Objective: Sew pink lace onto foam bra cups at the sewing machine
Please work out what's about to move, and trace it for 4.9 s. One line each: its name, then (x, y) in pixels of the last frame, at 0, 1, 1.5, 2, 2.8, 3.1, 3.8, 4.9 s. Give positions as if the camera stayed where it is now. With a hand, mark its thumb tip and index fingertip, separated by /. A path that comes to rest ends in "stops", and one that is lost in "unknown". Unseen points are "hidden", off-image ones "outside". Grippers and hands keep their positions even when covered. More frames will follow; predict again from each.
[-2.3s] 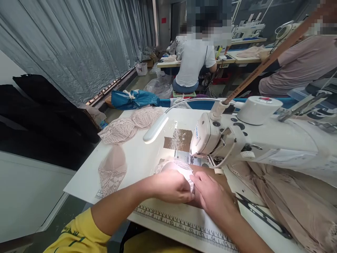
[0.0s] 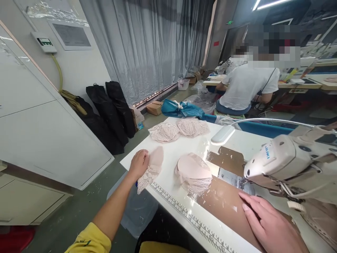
pink foam bra cup with lace: (193, 174) (193, 174) (194, 174) (162, 162) stops
pink foam bra cup with lace: (151, 167) (218, 247) outside (223, 233) outside (223, 252) outside outside
left hand: (148, 155)/(149, 158) (205, 237)/(206, 241) (209, 202)/(208, 191) (198, 233)/(205, 189) outside/(221, 218) (195, 245)/(202, 237) outside outside/(222, 246)
right hand: (247, 205)/(239, 196) (223, 216)/(217, 207) outside/(276, 241) outside outside/(226, 247) outside/(257, 249) outside/(267, 248) (241, 241)/outside

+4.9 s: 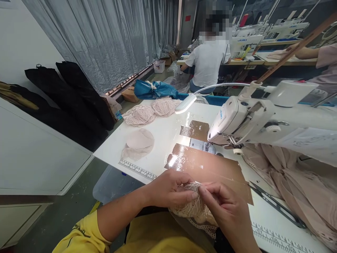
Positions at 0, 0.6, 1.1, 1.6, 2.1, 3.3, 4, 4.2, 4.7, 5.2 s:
pink foam bra cup with lace: (194, 207) (194, 203) (201, 198) (185, 161) (189, 149) (189, 145) (192, 159) (190, 170) (191, 169) (198, 176)
left hand: (197, 197)/(188, 196) (197, 206)/(196, 193) (203, 187)/(201, 189) (178, 140)/(173, 147) (201, 164)/(201, 165) (204, 151)/(207, 149) (192, 162)/(204, 164) (195, 152)/(201, 146) (196, 149)/(187, 145) (202, 169)/(204, 166)
right hand: (201, 188)/(202, 196) (203, 186)/(203, 194) (209, 178)/(210, 189) (226, 168)/(220, 172) (217, 162)/(206, 162) (219, 165)/(205, 155) (218, 164)/(205, 158) (214, 165)/(202, 162) (216, 165)/(204, 163) (222, 167)/(212, 166)

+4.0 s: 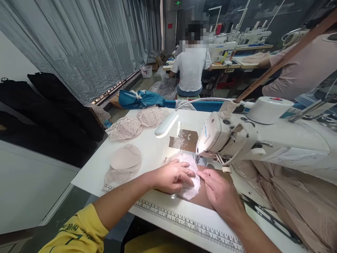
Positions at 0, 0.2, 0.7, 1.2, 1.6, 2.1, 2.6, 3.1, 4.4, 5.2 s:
pink foam bra cup with lace: (183, 176) (181, 189) (183, 188) (190, 196) (190, 194) (180, 177) (180, 171) (177, 169) stops
left hand: (183, 180)/(195, 182) (184, 169)/(191, 161) (185, 165)/(176, 161) (193, 188)/(196, 183) (192, 180)/(197, 168) (185, 170)/(197, 164) (188, 180)/(195, 177) (189, 178)/(185, 181) (188, 183)/(197, 181) (187, 182)/(195, 174)
right hand: (209, 179)/(196, 172) (206, 181)/(193, 178) (208, 181)/(195, 178) (214, 182)/(203, 182) (210, 178)/(199, 172) (207, 176)/(197, 169) (211, 181)/(201, 177) (210, 190)/(200, 182) (211, 191)/(198, 182) (213, 195)/(198, 185)

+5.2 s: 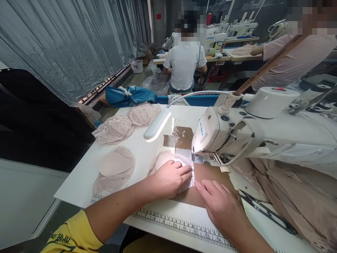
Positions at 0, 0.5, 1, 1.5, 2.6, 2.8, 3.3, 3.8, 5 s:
pink foam bra cup with lace: (173, 169) (174, 164) (173, 158) (173, 154) (179, 177) (180, 178) (178, 177) (176, 167) (174, 156)
left hand: (183, 183)/(191, 173) (183, 172)/(193, 163) (183, 169)/(193, 166) (182, 165)/(193, 162) (188, 176)/(185, 171) (188, 178)/(185, 172) (186, 173)/(193, 165) (185, 170)/(193, 163) (189, 172)/(192, 166)
right hand: (211, 194)/(195, 185) (210, 181)/(196, 176) (211, 177)/(197, 167) (207, 174)/(193, 165) (207, 172)/(197, 164) (207, 172)/(196, 165) (204, 174)/(193, 166) (203, 171)/(193, 163) (203, 171)/(195, 164)

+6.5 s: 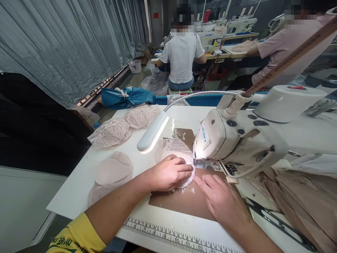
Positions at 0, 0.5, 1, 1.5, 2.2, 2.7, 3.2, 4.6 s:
pink foam bra cup with lace: (175, 162) (175, 161) (175, 160) (175, 159) (174, 159) (173, 158) (171, 159) (172, 151)
left hand: (186, 180)/(193, 175) (189, 178)/(191, 174) (189, 182)/(187, 180) (189, 181)/(189, 179) (192, 177)/(195, 170) (189, 176)/(190, 176) (189, 184)/(185, 177) (183, 164)/(188, 157)
right hand: (210, 186)/(195, 177) (209, 178)/(197, 168) (209, 186)/(193, 179) (208, 186)/(192, 176) (210, 182)/(195, 174) (206, 176)/(198, 167) (199, 175)/(194, 175) (200, 180)/(193, 171)

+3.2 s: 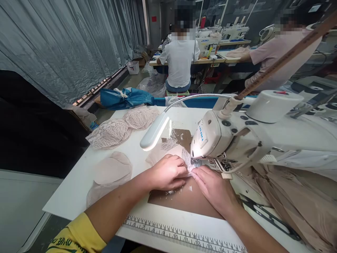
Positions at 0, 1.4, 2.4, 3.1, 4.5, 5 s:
pink foam bra cup with lace: (110, 176) (110, 176) (109, 177) (186, 208) (181, 186) (179, 178)
pink foam bra cup with lace: (170, 159) (171, 151) (159, 145) stops
left hand: (187, 182)/(183, 176) (181, 163)/(185, 157) (131, 159)/(126, 147) (185, 191)/(195, 175) (186, 176)/(192, 163) (186, 178)/(192, 171)
right hand: (196, 173)/(191, 174) (197, 178)/(191, 169) (199, 179)/(191, 172) (201, 195)/(199, 200) (197, 177)/(192, 168) (205, 175)/(196, 169)

